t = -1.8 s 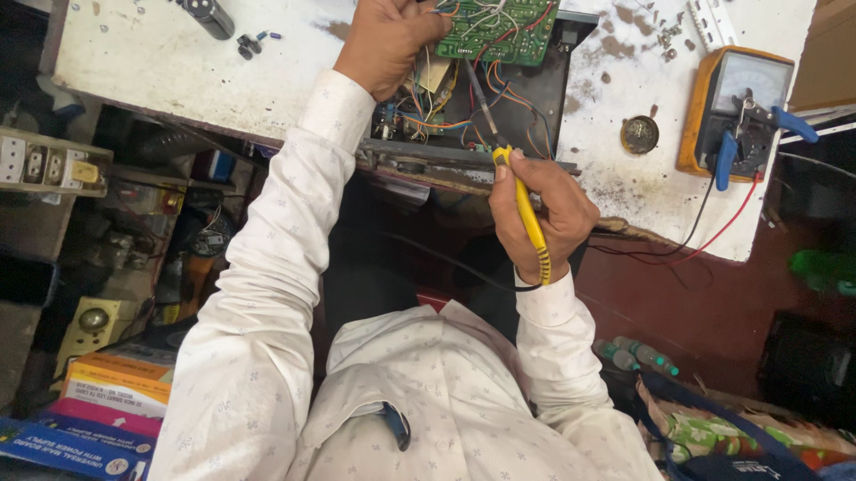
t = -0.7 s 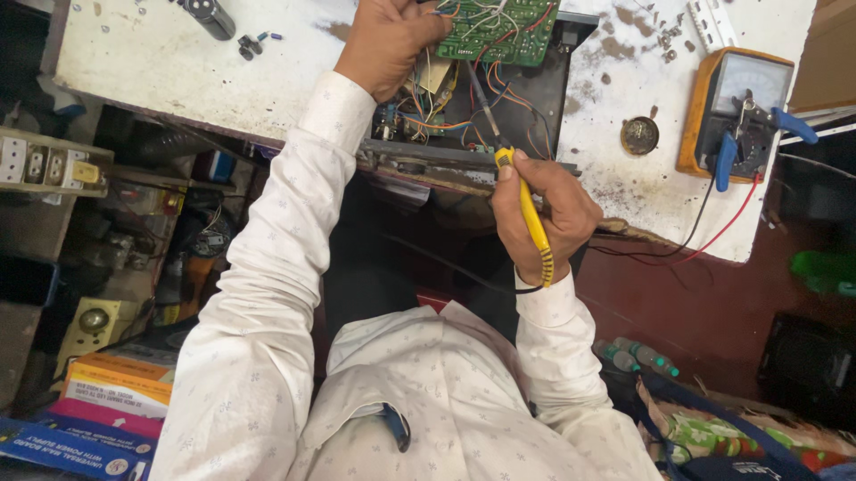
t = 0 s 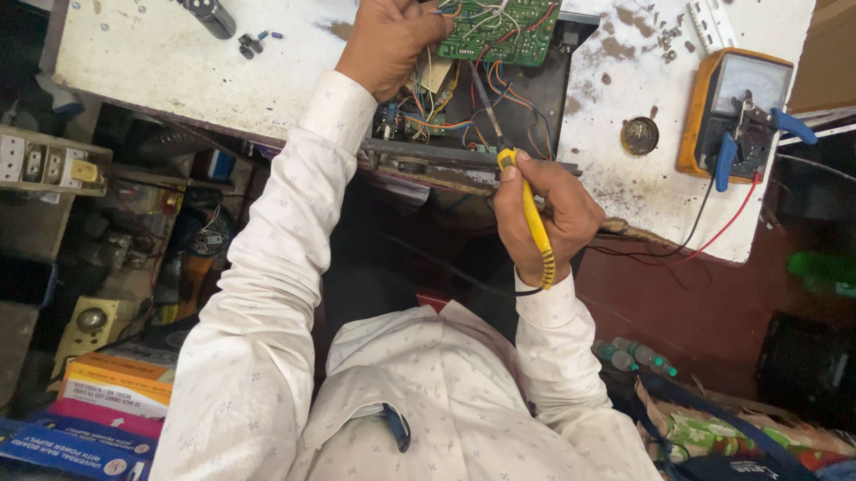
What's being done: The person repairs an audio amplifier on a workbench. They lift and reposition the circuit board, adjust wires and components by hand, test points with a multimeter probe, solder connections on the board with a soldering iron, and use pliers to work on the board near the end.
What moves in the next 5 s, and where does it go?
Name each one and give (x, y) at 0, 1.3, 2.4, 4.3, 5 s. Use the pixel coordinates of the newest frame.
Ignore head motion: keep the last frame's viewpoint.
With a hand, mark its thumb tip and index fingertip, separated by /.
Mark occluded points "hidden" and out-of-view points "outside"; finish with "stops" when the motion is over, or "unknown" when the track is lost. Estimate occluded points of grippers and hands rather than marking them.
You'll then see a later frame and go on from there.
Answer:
yellow soldering iron: (512, 171) (507, 166) (643, 259) (536, 230) (140, 51)
green and brown circuit board: (496, 27) (496, 27) (497, 29) (495, 57) (495, 57)
right hand: (514, 167)/(524, 159) (509, 160)/(518, 153) (665, 260)/(647, 260) (509, 243)/(525, 225) (449, 181)/(455, 171)

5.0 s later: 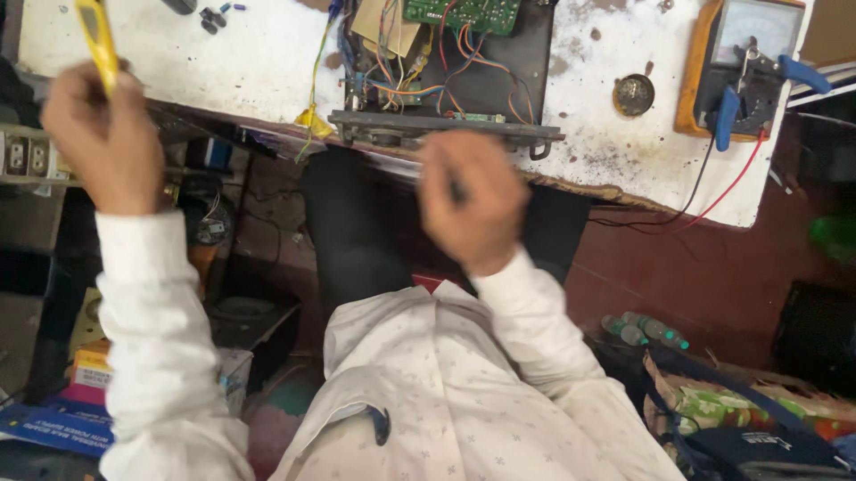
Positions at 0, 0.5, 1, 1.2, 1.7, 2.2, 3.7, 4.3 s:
yellow soldering iron: (95, 29) (101, 72) (107, 112) (109, 128) stops
black amplifier chassis: (452, 69) (452, 69) (452, 69) (452, 69) (449, 103) (441, 145) (440, 153) (459, 99)
right hand: (426, 152)/(430, 140) (475, 87)/(484, 82) (473, 105)/(476, 84) (541, 106)/(554, 96) (540, 156)/(553, 134) (525, 199)/(538, 178) (530, 208)/(544, 188) (572, 102)/(585, 81)

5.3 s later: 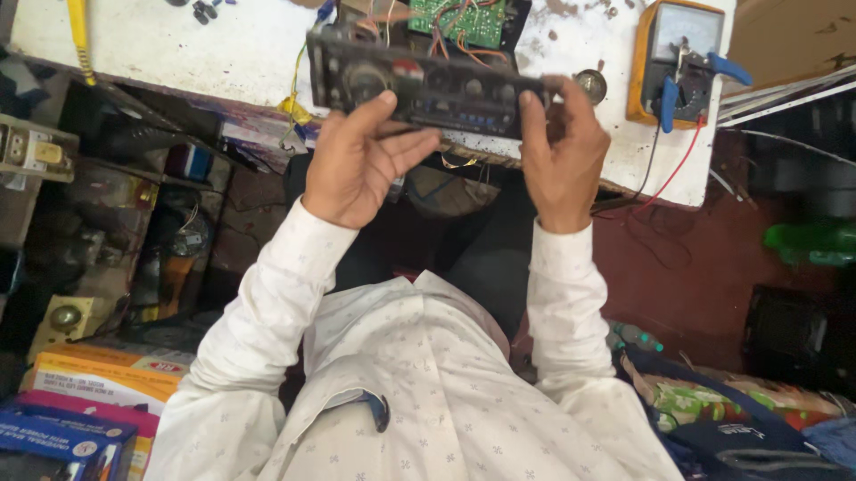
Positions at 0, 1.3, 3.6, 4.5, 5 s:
black amplifier chassis: (431, 77) (440, 57) (428, 57) stops
green and brown circuit board: (457, 19) (457, 19) hidden (444, 141) (443, 135)
left hand: (384, 98)/(407, 97) (382, 93)/(403, 97) (356, 143)/(365, 179) (390, 161)/(406, 150) (389, 153)/(406, 145)

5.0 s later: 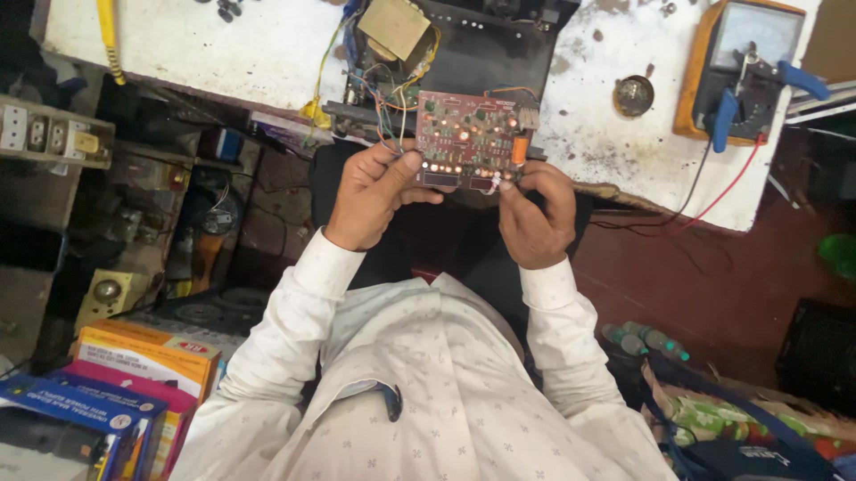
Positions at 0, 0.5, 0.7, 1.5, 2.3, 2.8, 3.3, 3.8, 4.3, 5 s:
green and brown circuit board: (468, 140) (467, 141) (468, 140) (470, 139) (482, 25) (480, 29) (464, 28) (466, 24) stops
orange and blue wire bunch: (491, 78) (491, 78) (491, 78) (491, 78) (491, 78) (491, 78) (491, 78) (480, 73) (469, 77) (465, 71)
left hand: (411, 158)/(429, 149) (409, 153)/(429, 146) (409, 153)/(429, 145) (413, 152)/(434, 145) (383, 43)/(370, 25) (427, 14)/(407, 14) (409, 3)/(394, 10) stops
right hand: (503, 181)/(506, 188) (501, 178)/(505, 187) (501, 178)/(505, 186) (505, 179)/(508, 185) outside outside/(549, 6) outside/(531, 10) (500, 79)/(504, 64) (484, 104)/(477, 80) (488, 80)/(490, 63)

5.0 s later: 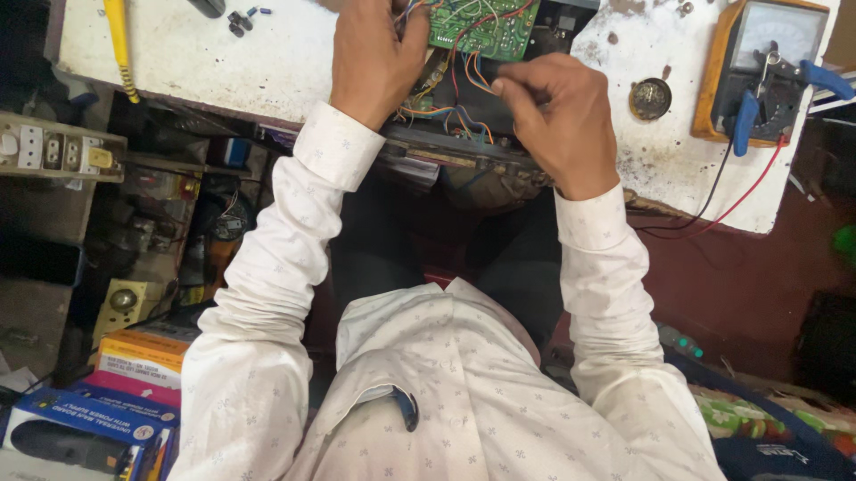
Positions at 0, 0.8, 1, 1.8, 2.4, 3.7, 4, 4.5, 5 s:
green and brown circuit board: (481, 24) (483, 1) stops
blue-handled pliers: (776, 88) (776, 88) (776, 88) (776, 88) (776, 88) (776, 88) (776, 88) (705, 80) (525, 88)
orange and blue wire bunch: (487, 86) hidden hidden (503, 49) (505, 41) (487, 86) (497, 85) (493, 81) (497, 78)
left hand: (423, 6)/(406, 14) (485, 56)/(477, 28) (504, 54)/(496, 24) (498, 43)/(502, 30) (503, 39)/(495, 31) (464, 56)/(458, 51) (478, 57)/(473, 51) (481, 54)/(475, 46) (488, 50)/(481, 44)
right hand: (502, 84)/(504, 67) (503, 51)/(502, 36) (523, 34)/(529, 39) (531, 27)/(518, 35) (521, 20)/(521, 22) unknown

